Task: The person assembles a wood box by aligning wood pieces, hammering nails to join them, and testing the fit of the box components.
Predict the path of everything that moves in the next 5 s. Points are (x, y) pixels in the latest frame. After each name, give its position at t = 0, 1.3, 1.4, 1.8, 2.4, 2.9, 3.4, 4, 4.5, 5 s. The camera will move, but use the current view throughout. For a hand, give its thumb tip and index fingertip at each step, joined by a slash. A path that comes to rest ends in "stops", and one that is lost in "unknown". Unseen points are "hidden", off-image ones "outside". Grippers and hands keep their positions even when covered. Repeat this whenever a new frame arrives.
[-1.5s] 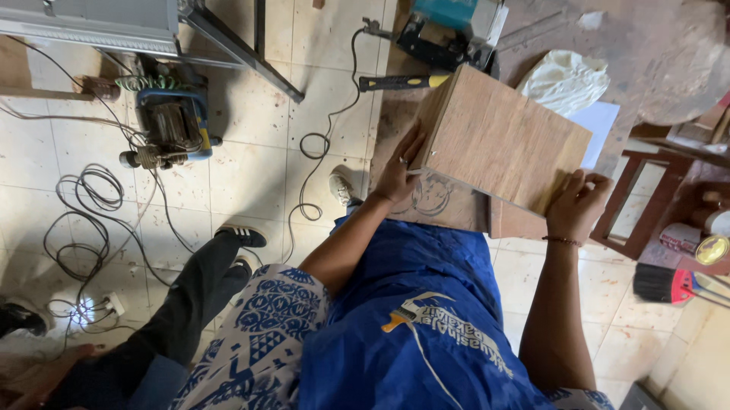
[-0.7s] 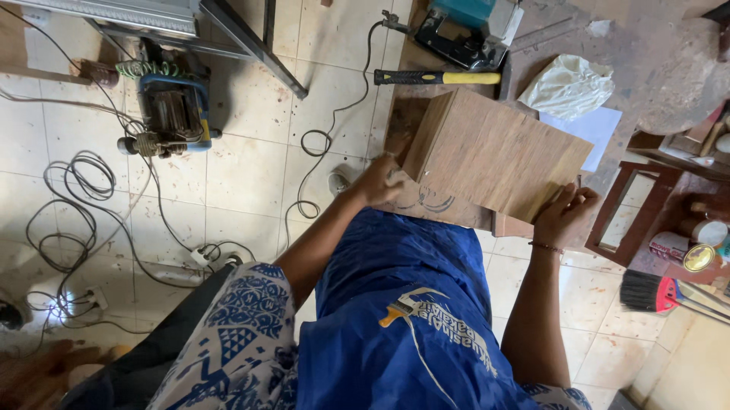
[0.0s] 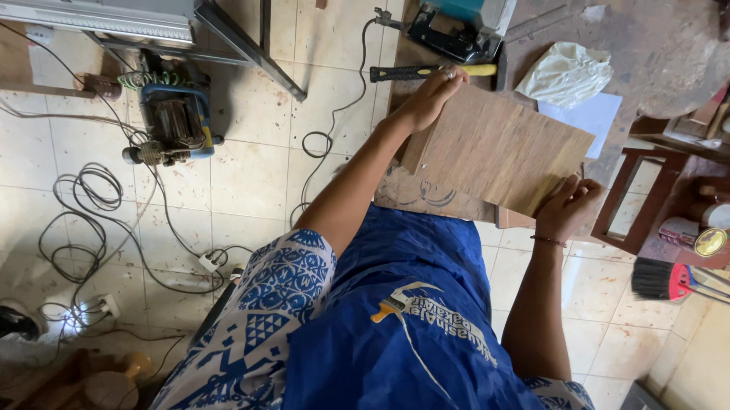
large wooden panel: (501, 148) (508, 155) (507, 153) (505, 158) stops
small wooden side panel: (516, 220) (516, 220) (516, 220) (516, 220) (516, 220) (566, 195) (567, 209) (555, 213) (556, 209) (526, 221)
wooden side panel: (417, 147) (434, 110) (434, 110) hidden hidden hidden hidden hidden hidden hidden
left hand: (458, 78)/(468, 89) (525, 114)/(508, 103) (520, 108)/(498, 108) (519, 107)/(500, 109) (518, 111)/(494, 107) stops
right hand: (580, 179)/(577, 185) (581, 180)/(578, 187) (583, 181)/(579, 189) (582, 207)/(583, 209) (577, 208)/(588, 206) (538, 202)/(576, 200) (563, 210)/(573, 205) (538, 195)/(544, 193) (542, 193)/(539, 189) (568, 228)/(561, 212)

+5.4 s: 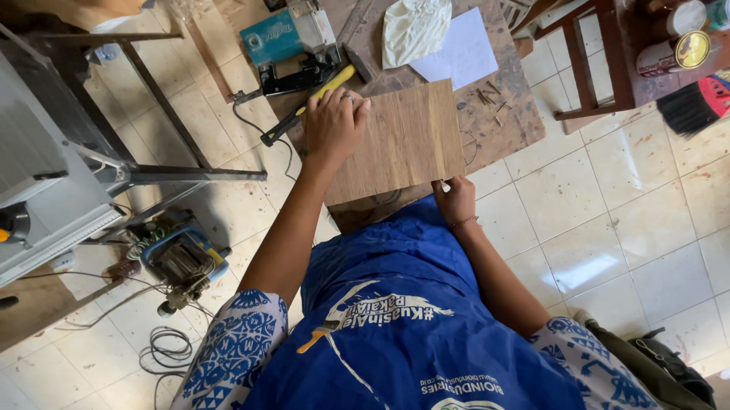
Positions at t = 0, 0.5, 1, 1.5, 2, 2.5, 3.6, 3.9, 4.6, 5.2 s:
small wooden side panel: (445, 186) (448, 183) (478, 163) (469, 132) (451, 182) (470, 136) (456, 187) (457, 185) (452, 184) (458, 182)
left hand: (369, 101)/(354, 107) (367, 103)/(353, 107) (369, 100)/(355, 103) (367, 100)/(355, 101) (370, 102)/(358, 102) (374, 102)/(360, 105) (373, 101)/(363, 102) (373, 103)/(366, 87) (304, 176)/(282, 152) (328, 199)/(304, 165)
right hand: (435, 178)/(442, 187) (438, 174)/(445, 179) (477, 174)/(483, 169) (472, 137)/(482, 142) (457, 140)/(457, 136) (472, 192)/(468, 166) (446, 174)/(452, 173) (445, 173)/(455, 171) (447, 175)/(458, 166) (457, 167)/(462, 176)

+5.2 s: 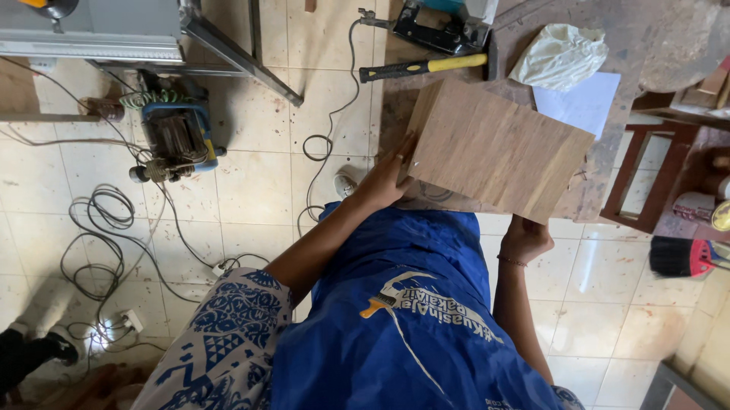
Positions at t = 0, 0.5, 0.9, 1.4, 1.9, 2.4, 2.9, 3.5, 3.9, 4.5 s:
large wooden panel: (498, 151) (501, 151) (501, 153) (499, 156) (482, 152) (479, 148) (479, 152) (482, 152) stops
wooden side panel: (421, 120) (426, 118) (428, 116) (421, 123) (417, 128) (411, 129) (410, 131) (415, 130) stops
left hand: (412, 172)/(416, 129) (418, 175)/(421, 134) (425, 176)/(420, 130) (422, 180)/(417, 131) (424, 177)/(408, 139) (419, 180)/(413, 157) (414, 179)/(408, 157) (425, 174)/(412, 141) stops
right hand: (526, 208)/(527, 218) (521, 208)/(529, 214) (515, 213)/(537, 209) (505, 273)/(518, 269) (465, 98)/(463, 88) (449, 87)/(457, 87) (448, 90)/(451, 87) (449, 89)/(456, 90) stops

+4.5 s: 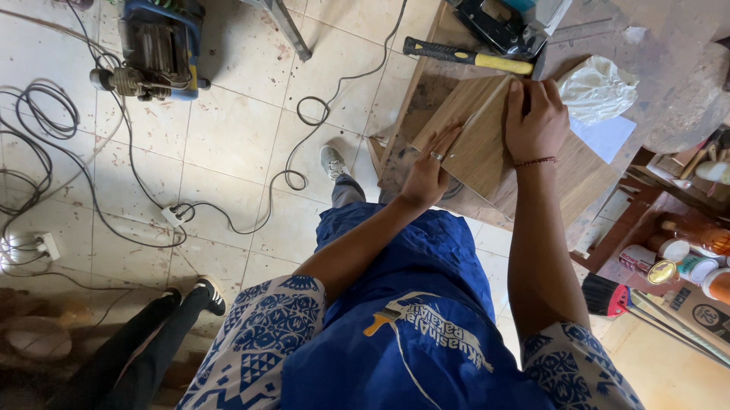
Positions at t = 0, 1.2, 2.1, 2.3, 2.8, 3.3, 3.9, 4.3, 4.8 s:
wooden side panel: (460, 116) (461, 117) (467, 113) (466, 113) (466, 113) (465, 113) (470, 107) stops
left hand: (444, 161)/(460, 128) (445, 164)/(456, 130) (453, 156)/(469, 125) (454, 155)/(468, 127) (457, 157)/(469, 128) (457, 161)/(468, 127) (464, 130)/(465, 84) (509, 94)/(512, 63) (496, 94)/(504, 63)

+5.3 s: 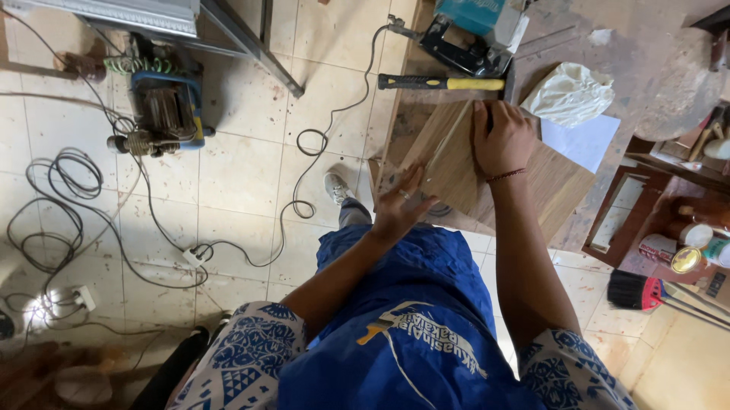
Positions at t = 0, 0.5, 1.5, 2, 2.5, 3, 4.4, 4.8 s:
left hand: (439, 201)/(422, 164) (432, 197)/(418, 170) (423, 191)/(421, 169) (424, 193)/(419, 170) (422, 194)/(415, 172) (426, 196)/(419, 175) (451, 171)/(441, 148) (450, 170)/(441, 150)
right hand: (480, 104)/(487, 111) (478, 102)/(484, 109) (470, 100)/(481, 107) (472, 100)/(482, 109) (473, 101)/(482, 109) (498, 167)/(510, 145) (558, 217)/(556, 209) (552, 214)/(550, 206)

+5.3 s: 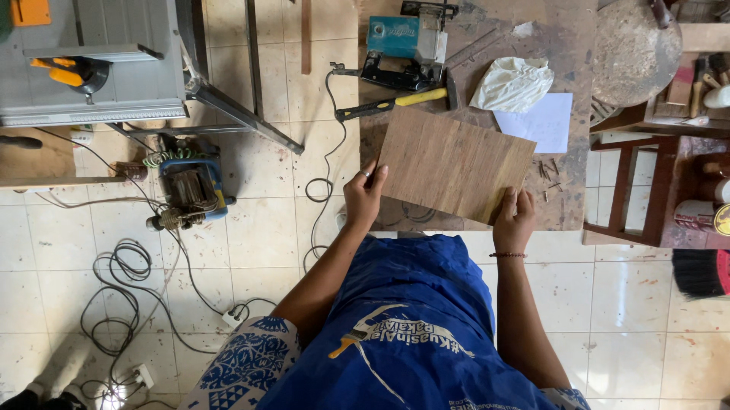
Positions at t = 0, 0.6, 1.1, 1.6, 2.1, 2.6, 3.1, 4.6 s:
large wooden panel: (453, 166) (457, 166) (456, 165) (452, 161) (453, 164) (453, 163) (450, 163) (431, 169)
wooden side panel: hidden hidden hidden (384, 146) (384, 149) (384, 148) (384, 149) (366, 157)
left hand: (387, 168)/(378, 158) (391, 167)/(381, 156) (392, 167)/(382, 155) (384, 166)/(378, 150) (383, 168)/(378, 150) (384, 168)/(378, 151) (383, 196)/(374, 170) (378, 199)/(360, 179)
right hand: (513, 190)/(514, 183) (518, 191)/(516, 184) (482, 142)/(481, 133) (395, 108)/(420, 123) (394, 108)/(408, 120) (393, 107)/(405, 120) (394, 108)/(408, 119) (424, 138)/(430, 123)

